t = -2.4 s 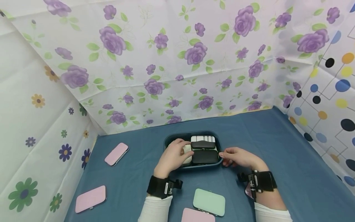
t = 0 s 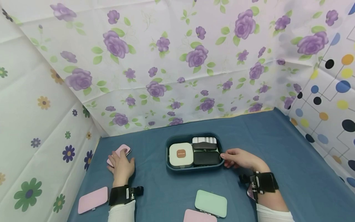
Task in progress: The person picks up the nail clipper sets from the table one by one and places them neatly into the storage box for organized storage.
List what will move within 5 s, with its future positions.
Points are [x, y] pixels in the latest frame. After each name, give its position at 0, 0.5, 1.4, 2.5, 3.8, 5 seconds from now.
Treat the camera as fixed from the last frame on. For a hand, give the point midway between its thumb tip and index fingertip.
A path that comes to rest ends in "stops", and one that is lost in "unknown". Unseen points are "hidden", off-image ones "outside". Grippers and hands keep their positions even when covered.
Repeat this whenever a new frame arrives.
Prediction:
small plain pink nail clipper case: [119, 154] [119, 155] [129, 155] [131, 151] [161, 142] [183, 145]
left hand: [128, 153] [130, 158] [129, 152] [130, 148] [161, 141] [183, 145]

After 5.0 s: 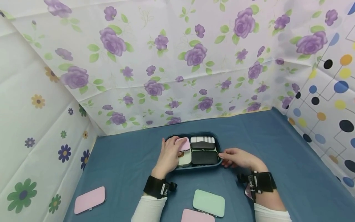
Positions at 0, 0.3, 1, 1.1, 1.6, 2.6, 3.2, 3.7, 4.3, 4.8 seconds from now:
left hand: [181, 145] [181, 145] [181, 145] [181, 145] [181, 145] [180, 146] [180, 146] [178, 145] [175, 144] [169, 142]

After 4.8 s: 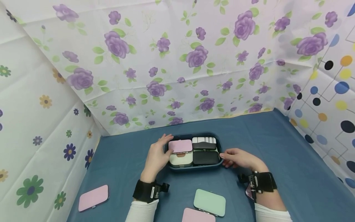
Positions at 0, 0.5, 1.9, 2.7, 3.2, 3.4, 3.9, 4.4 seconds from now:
larger plain pink nail clipper case: [93, 198] [93, 198] [98, 196] [98, 195] [99, 195] [99, 195] [102, 193] [106, 190]
left hand: [171, 142] [156, 146] [108, 192] [103, 192] [105, 192] [106, 192] [108, 190] [111, 187]

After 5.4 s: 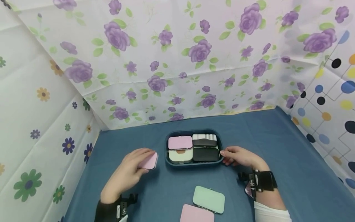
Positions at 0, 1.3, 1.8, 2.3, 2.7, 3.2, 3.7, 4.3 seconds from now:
larger plain pink nail clipper case: [146, 161] [179, 154] [182, 154] stops
left hand: [150, 159] [182, 153] [185, 152] [188, 153] [193, 158] [195, 157] [196, 158] [191, 148]

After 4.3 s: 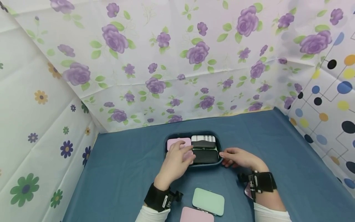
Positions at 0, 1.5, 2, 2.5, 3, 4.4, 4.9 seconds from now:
pink cartoon cat nail clipper case: [248, 191] [248, 191] [248, 191] [248, 191] [255, 189] [246, 183] [246, 183]
left hand: [190, 150] [164, 156] stops
right hand: [217, 156] [217, 155] [219, 156] [232, 163] [254, 175] [245, 183] [243, 182]

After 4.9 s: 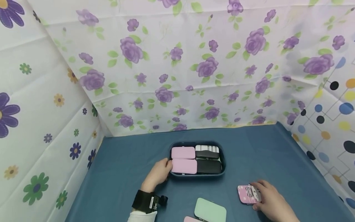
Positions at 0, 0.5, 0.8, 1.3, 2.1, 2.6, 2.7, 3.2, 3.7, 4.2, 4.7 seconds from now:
pink cartoon cat nail clipper case: [250, 194] [246, 184] [240, 173] [216, 159] [187, 150] [182, 151] stops
right hand: [246, 194] [241, 183] [235, 171] [212, 157] [184, 150] [179, 151] [179, 151] [179, 150] [179, 151] [180, 152] [188, 153]

